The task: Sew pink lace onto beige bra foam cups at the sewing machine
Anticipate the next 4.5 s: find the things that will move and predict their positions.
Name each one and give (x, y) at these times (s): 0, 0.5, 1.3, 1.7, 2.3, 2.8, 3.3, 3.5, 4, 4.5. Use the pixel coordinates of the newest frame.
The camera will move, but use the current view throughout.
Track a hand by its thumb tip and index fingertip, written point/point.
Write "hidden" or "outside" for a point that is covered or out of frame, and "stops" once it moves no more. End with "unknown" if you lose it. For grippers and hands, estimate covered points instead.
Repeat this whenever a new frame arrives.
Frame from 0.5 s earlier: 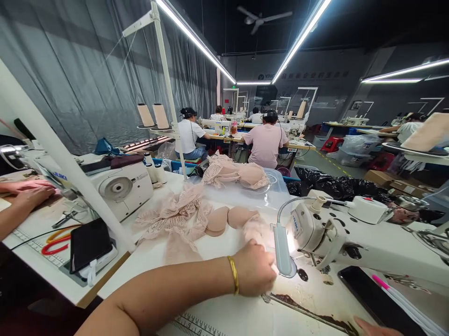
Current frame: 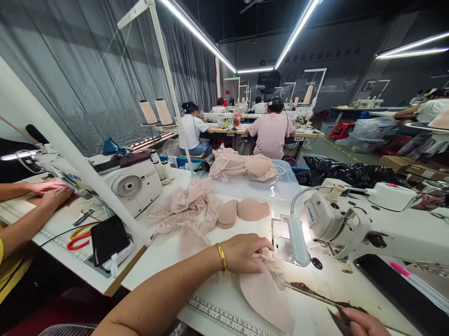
beige foam cup with pink lace sewn on: (265, 291) (272, 289) (277, 289) (277, 290) (276, 290) (276, 291) (275, 289) (273, 288) stops
dark metal scissors: hidden hidden (298, 288) (298, 287) (297, 287) (296, 279) (307, 294) (300, 290) stops
left hand: (262, 276)/(273, 252) (275, 273)/(280, 269) (281, 273)/(280, 270) (284, 274)/(281, 270) (284, 274)/(282, 270) (286, 274)/(281, 270) (286, 272)/(282, 268) (286, 273)/(284, 269) (288, 278)/(285, 275) (286, 277)/(288, 276)

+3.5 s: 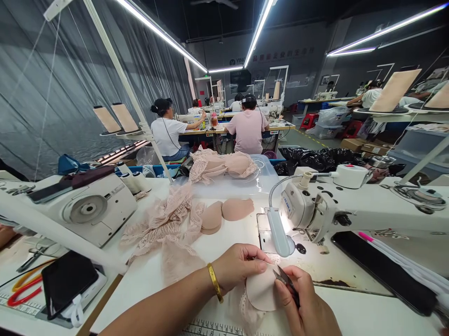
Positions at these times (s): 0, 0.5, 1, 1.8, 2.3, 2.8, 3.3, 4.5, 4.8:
dark metal scissors: (288, 284) (286, 284) (288, 286) (290, 284) (288, 284) (302, 279) (288, 282) (305, 284) (292, 286)
right hand: (282, 281)/(282, 275) (282, 282)/(281, 280) (282, 283)/(282, 280) (284, 283)/(284, 274) (283, 284)/(276, 266) (298, 281)/(290, 267) (283, 282)/(276, 263) (297, 281)/(289, 267) (284, 283)/(282, 269)

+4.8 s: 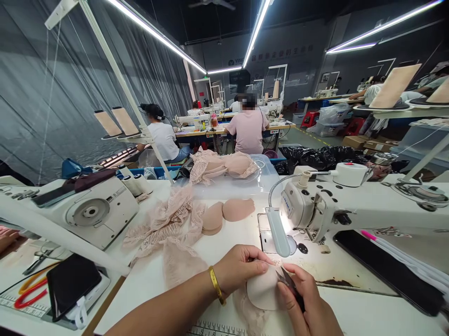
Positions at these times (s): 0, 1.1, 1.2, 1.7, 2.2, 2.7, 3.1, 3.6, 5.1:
beige foam cup with pink lace sewn on: (265, 291) (266, 300) (273, 312) (277, 302) (274, 309) (275, 308) (270, 304) (268, 306) (267, 320)
dark metal scissors: (293, 286) (296, 299) (296, 300) (305, 288) (303, 290) (302, 294) (308, 288) (304, 289) (308, 315)
left hand: (271, 270)/(273, 269) (281, 273)/(278, 279) (287, 288)/(282, 288) (267, 270)/(268, 266) (284, 290)/(280, 275) (281, 288)/(282, 282) (277, 281)/(277, 279) (279, 289)/(279, 286) (288, 307)/(278, 295)

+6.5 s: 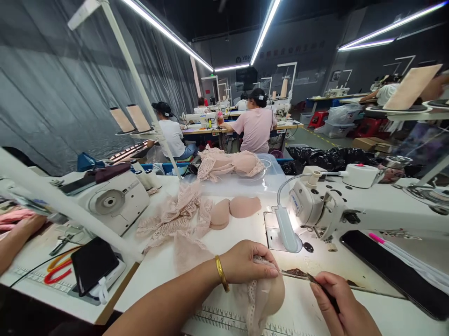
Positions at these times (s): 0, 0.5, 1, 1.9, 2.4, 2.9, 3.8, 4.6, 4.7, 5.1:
beige foam cup with pink lace sewn on: (264, 295) (235, 209) (235, 209) (235, 209) (235, 184) (229, 179) stops
dark metal scissors: (325, 293) (348, 303) (376, 314) (376, 314) (376, 314) (376, 314) (376, 314) hidden hidden hidden
pink lace piece: (192, 254) (192, 254) (259, 297) hidden hidden (285, 309) outside (260, 237) (259, 235) (257, 235)
beige foam bra cup: (245, 206) (245, 206) (245, 206) (245, 206) (245, 206) (250, 208) (284, 313) (280, 256) (281, 257) (277, 254)
left hand: (281, 276)/(276, 271) (212, 221)/(215, 209) (245, 258)/(238, 261) (251, 253)/(248, 248) (246, 197)/(244, 189) (253, 202)/(254, 206) outside/(296, 312) (275, 259)/(272, 263) (275, 261)/(272, 264) (276, 259)/(273, 259)

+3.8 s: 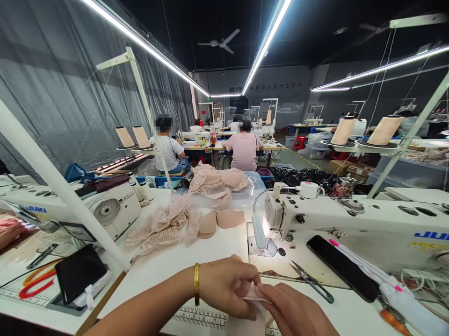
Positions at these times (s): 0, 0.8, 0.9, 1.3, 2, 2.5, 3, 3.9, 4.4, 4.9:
dark metal scissors: (311, 281) hidden hidden hidden hidden hidden hidden (294, 269) hidden hidden
pink lace piece: (247, 319) (242, 243) (241, 241) (239, 241) (230, 242) (233, 245) (232, 244) (229, 240) stops
beige foam bra cup: (254, 300) (259, 262) (259, 262) (257, 260) (238, 252) (235, 257) (234, 256) (233, 250) (232, 246) (233, 246)
left hand: (260, 322)/(262, 297) (254, 264)/(251, 267) (255, 266)/(251, 268) (256, 265)/(253, 264) (269, 244)/(260, 247) (281, 285)/(277, 284) (271, 269)/(270, 272) unknown
right hand: (269, 308)/(258, 287) (280, 263)/(265, 262) (282, 265)/(267, 264) (282, 267)/(270, 267) (281, 260)/(274, 262) (273, 258)/(275, 270) unknown

